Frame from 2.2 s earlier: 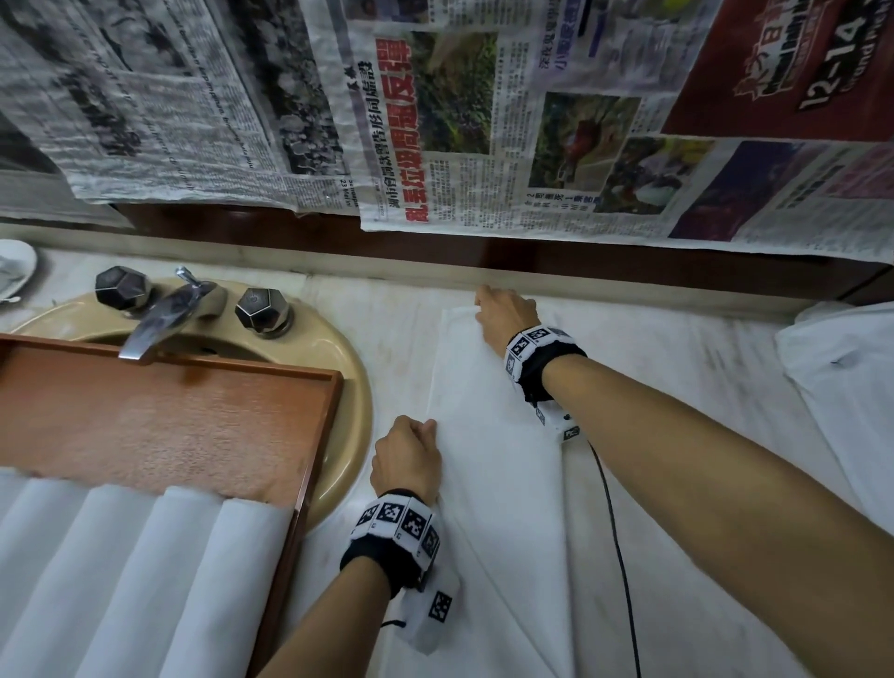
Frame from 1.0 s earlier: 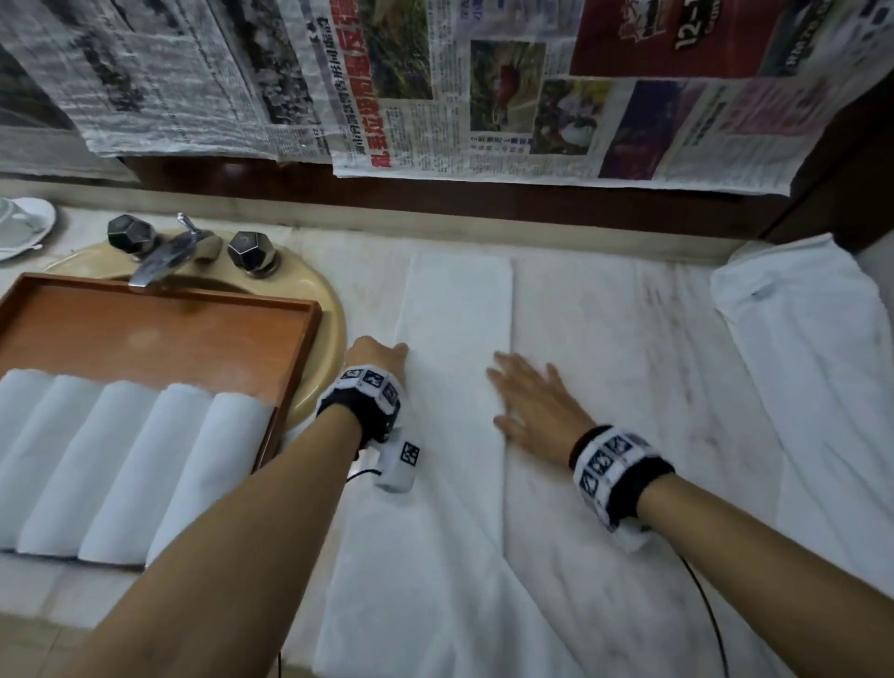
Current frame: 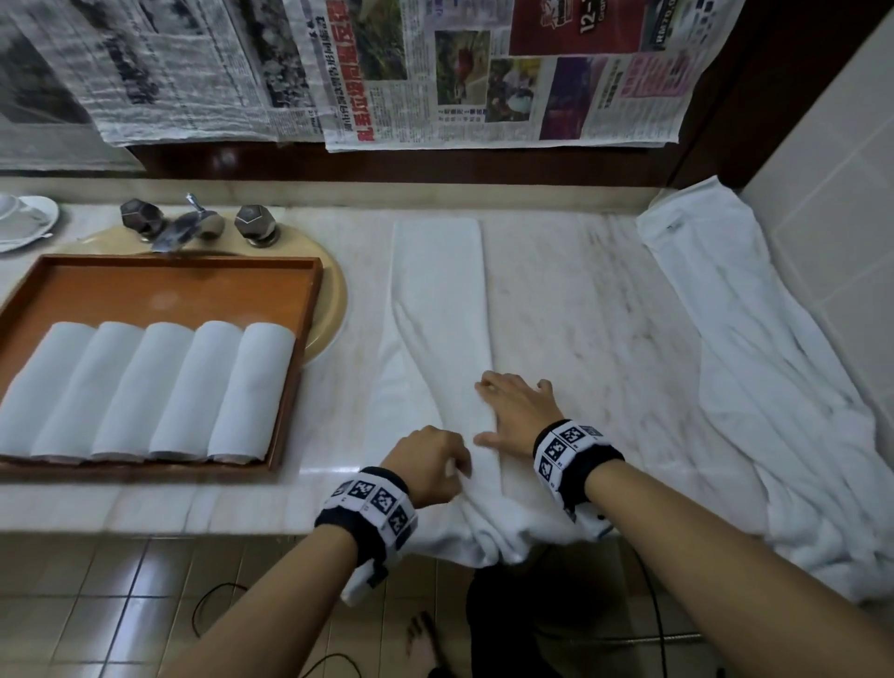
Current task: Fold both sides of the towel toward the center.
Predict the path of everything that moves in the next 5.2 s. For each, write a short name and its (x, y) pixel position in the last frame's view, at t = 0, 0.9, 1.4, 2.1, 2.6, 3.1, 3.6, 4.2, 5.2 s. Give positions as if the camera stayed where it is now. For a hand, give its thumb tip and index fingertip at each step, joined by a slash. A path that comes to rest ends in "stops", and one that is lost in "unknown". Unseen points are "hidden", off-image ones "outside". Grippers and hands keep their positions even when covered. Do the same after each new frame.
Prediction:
white hand towel: (447, 384) (437, 398) (435, 397) (430, 387) (426, 383) (429, 378) (431, 370) (430, 371) (436, 367)
left hand: (452, 477)/(468, 474) (377, 542)/(393, 556) (385, 546)/(372, 500) (371, 519)/(365, 525) (365, 511)/(362, 533) (357, 511)/(358, 518) (361, 485)/(359, 490) (360, 447)/(354, 447) (454, 314)/(442, 293)
right hand: (476, 435)/(480, 383) (478, 456)/(485, 388) (481, 452)/(489, 395) (381, 438)/(378, 437) (377, 422)/(376, 433) (375, 413)/(375, 425) (381, 389)/(377, 396) (390, 379)/(379, 363) (467, 334)/(460, 309)

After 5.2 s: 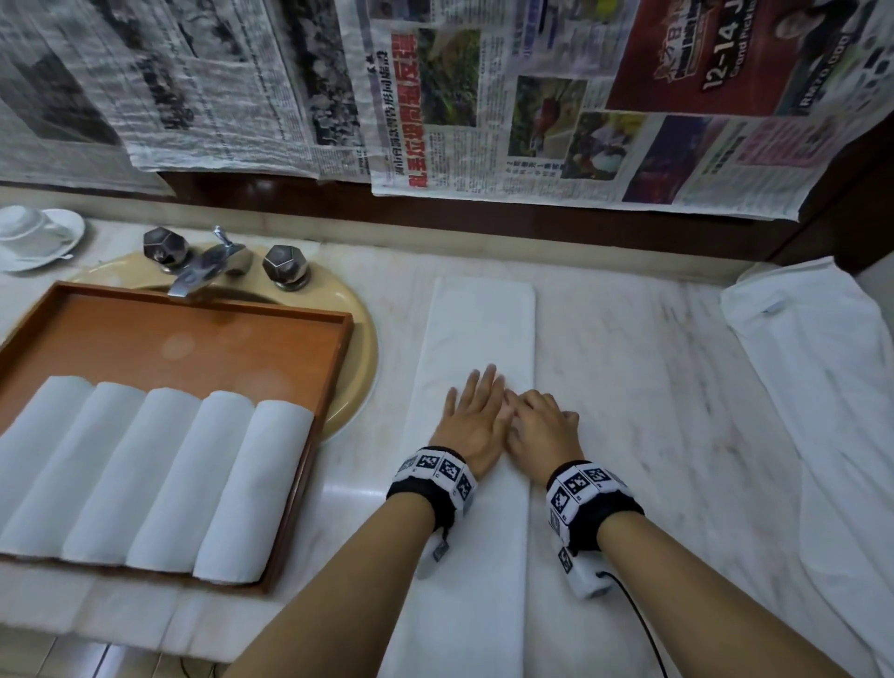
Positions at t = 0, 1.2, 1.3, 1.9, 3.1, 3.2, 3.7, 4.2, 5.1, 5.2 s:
white hand towel: (472, 461) (491, 430) (489, 432) (483, 475) (484, 482) (485, 467) (490, 449) (491, 465) stops
left hand: (500, 404)/(487, 372) (486, 341)/(482, 306) (491, 383)/(491, 347) (430, 471)/(418, 429) (450, 522)/(445, 468) (454, 498)/(448, 449) (420, 512)/(412, 463) (446, 582)/(443, 521) (494, 507)/(473, 460) (463, 478)/(425, 446)
right hand: (512, 424)/(506, 390) (508, 365)/(519, 332) (507, 405)/(515, 367) (545, 490)/(566, 446) (508, 526)/(523, 474) (511, 502)/(524, 453) (543, 515)/(563, 468) (511, 599)/(523, 531) (520, 522)/(526, 472) (523, 515)/(528, 470)

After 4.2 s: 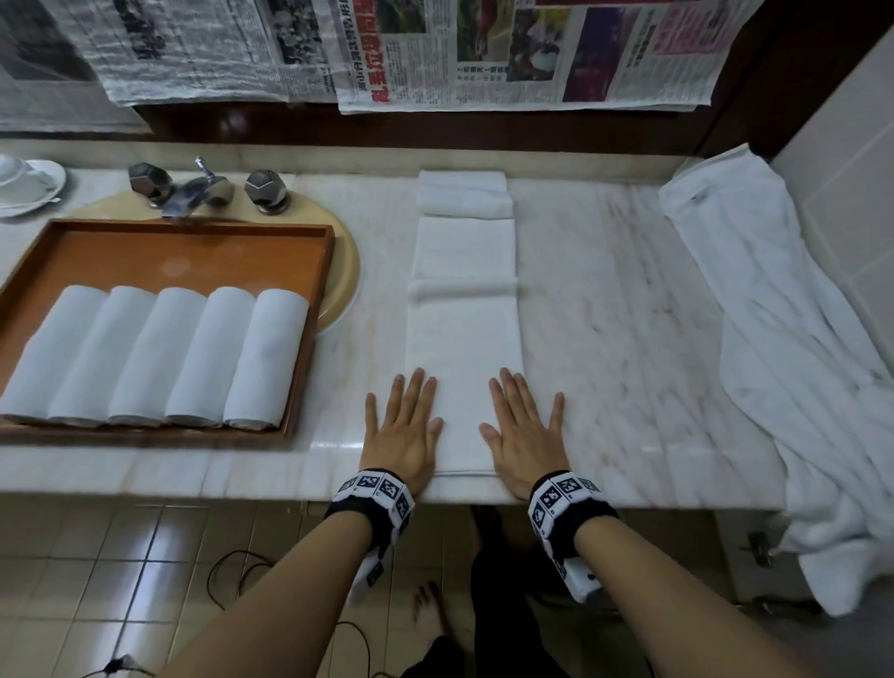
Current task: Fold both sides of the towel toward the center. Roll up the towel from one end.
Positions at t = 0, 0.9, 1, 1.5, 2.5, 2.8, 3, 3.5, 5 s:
white hand towel: (464, 324) (469, 335) (468, 337) (470, 329) (464, 342) stops
left hand: (434, 417)/(428, 378) (469, 361)/(450, 333) (443, 345)/(409, 327) (481, 284)/(465, 266) (413, 419)/(400, 379) (440, 454)/(442, 409) (446, 434)/(444, 391) (422, 489)/(416, 467) (407, 450)/(422, 454)
right hand: (487, 424)/(496, 382) (493, 375)/(496, 338) (495, 371)/(498, 339) (496, 313)/(497, 300) (507, 426)/(532, 387) (485, 451)/(494, 404) (485, 433)/(491, 389) (490, 485)/(491, 469) (525, 491)/(515, 484)

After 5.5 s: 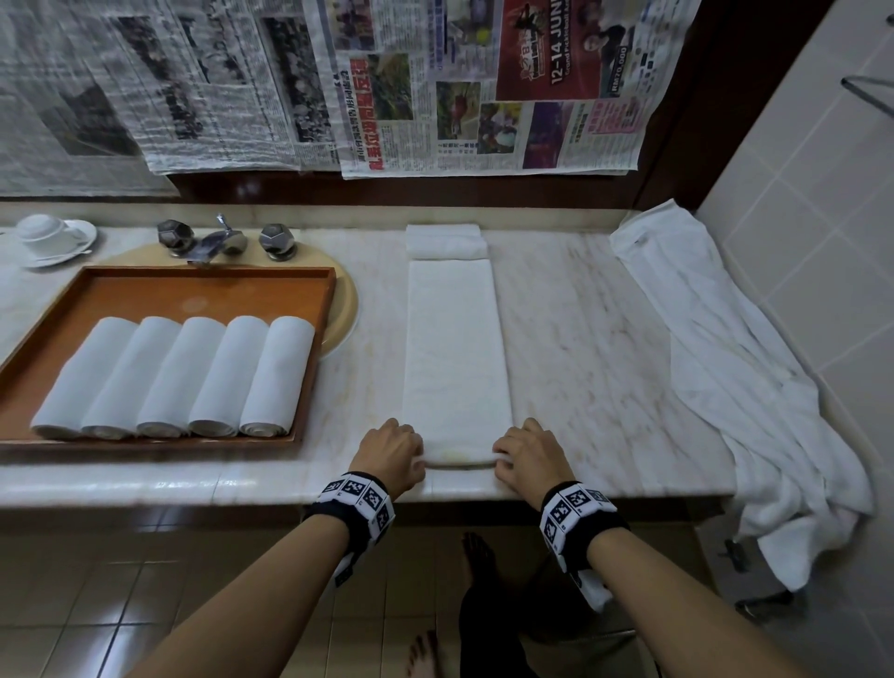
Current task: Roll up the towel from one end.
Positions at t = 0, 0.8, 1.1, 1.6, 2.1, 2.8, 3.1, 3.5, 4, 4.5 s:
left hand: (422, 454)/(418, 446) (418, 441)/(423, 444) (432, 457)/(426, 445) (422, 439)/(418, 433) (418, 432)/(422, 436) (431, 436)/(430, 424) (428, 425)/(429, 423) (440, 446)/(437, 431) (429, 434)/(437, 419) (433, 420)/(438, 423)
right hand: (500, 461)/(497, 458) (506, 449)/(499, 451) (495, 490)/(496, 472) (501, 442)/(498, 439) (500, 439)/(491, 442) (498, 439)/(486, 430) (496, 431)/(494, 431) (485, 464)/(480, 441) (487, 436)/(473, 425) (477, 482)/(472, 456)

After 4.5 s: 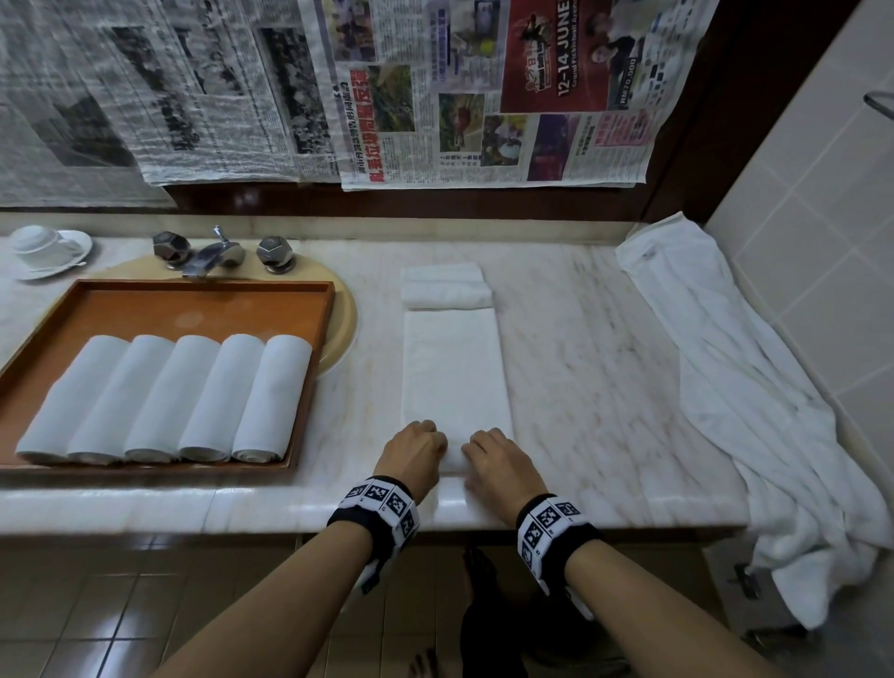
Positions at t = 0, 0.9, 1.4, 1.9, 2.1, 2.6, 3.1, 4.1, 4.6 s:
white hand towel: (454, 377) (455, 385) (455, 390) (455, 389) (454, 400) (455, 396) (453, 404) (453, 414) (457, 425)
left hand: (433, 445)/(439, 448) (424, 477)/(433, 475) (438, 489)/(452, 465) (443, 453)/(453, 436) (446, 479)/(454, 464) (446, 453)/(452, 434) (430, 470)/(448, 447) (445, 472)/(460, 438) (450, 478)/(459, 451)
right hand: (479, 510)/(474, 484) (467, 460)/(462, 441) (469, 455)/(458, 447) (482, 460)/(460, 436) (483, 474)/(460, 439) (476, 480)/(465, 441) (479, 483)/(465, 457) (478, 443)/(464, 426) (489, 373)/(489, 378)

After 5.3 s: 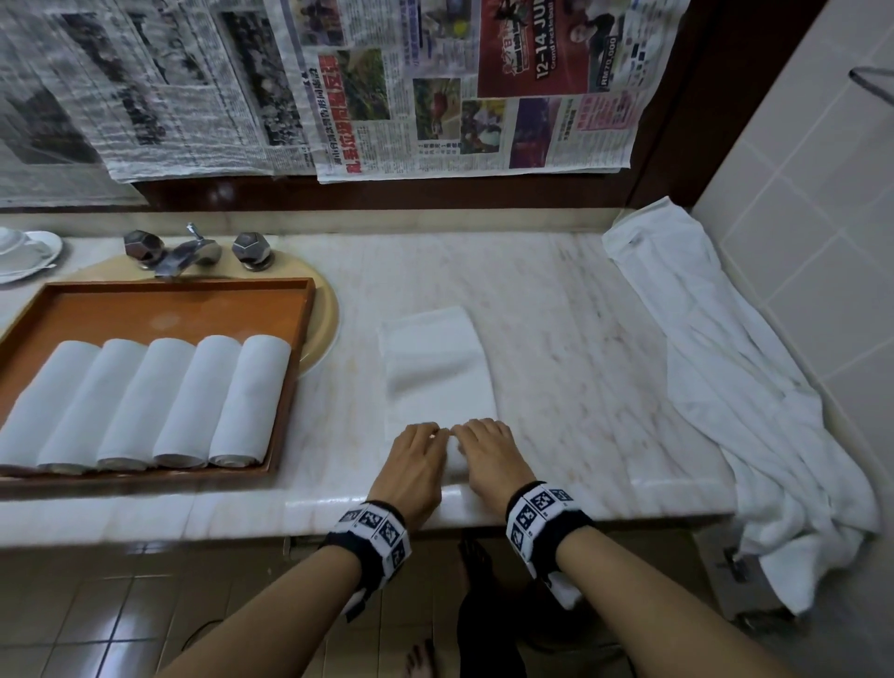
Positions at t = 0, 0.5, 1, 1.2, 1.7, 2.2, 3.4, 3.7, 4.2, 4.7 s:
white hand towel: (440, 403) (442, 396) (445, 397) (447, 399) (450, 393) (446, 384) (446, 346) (446, 343) (400, 319) (241, 313)
left hand: (434, 470)/(445, 440) (427, 456)/(445, 426) (437, 442)/(452, 424) (434, 446)/(447, 419) (434, 426)/(451, 407) (417, 458)/(435, 401) (444, 373)/(429, 332) (447, 371)/(429, 331) (386, 348)/(382, 310) (231, 338)/(229, 301)
right hand: (469, 454)/(455, 447) (478, 462)/(459, 434) (471, 467)/(461, 429) (470, 434)/(456, 411) (476, 487)/(463, 422) (463, 416)/(454, 377) (461, 374)/(457, 330) (453, 366)/(457, 329) (391, 346)/(405, 314) (252, 349)/(303, 329)

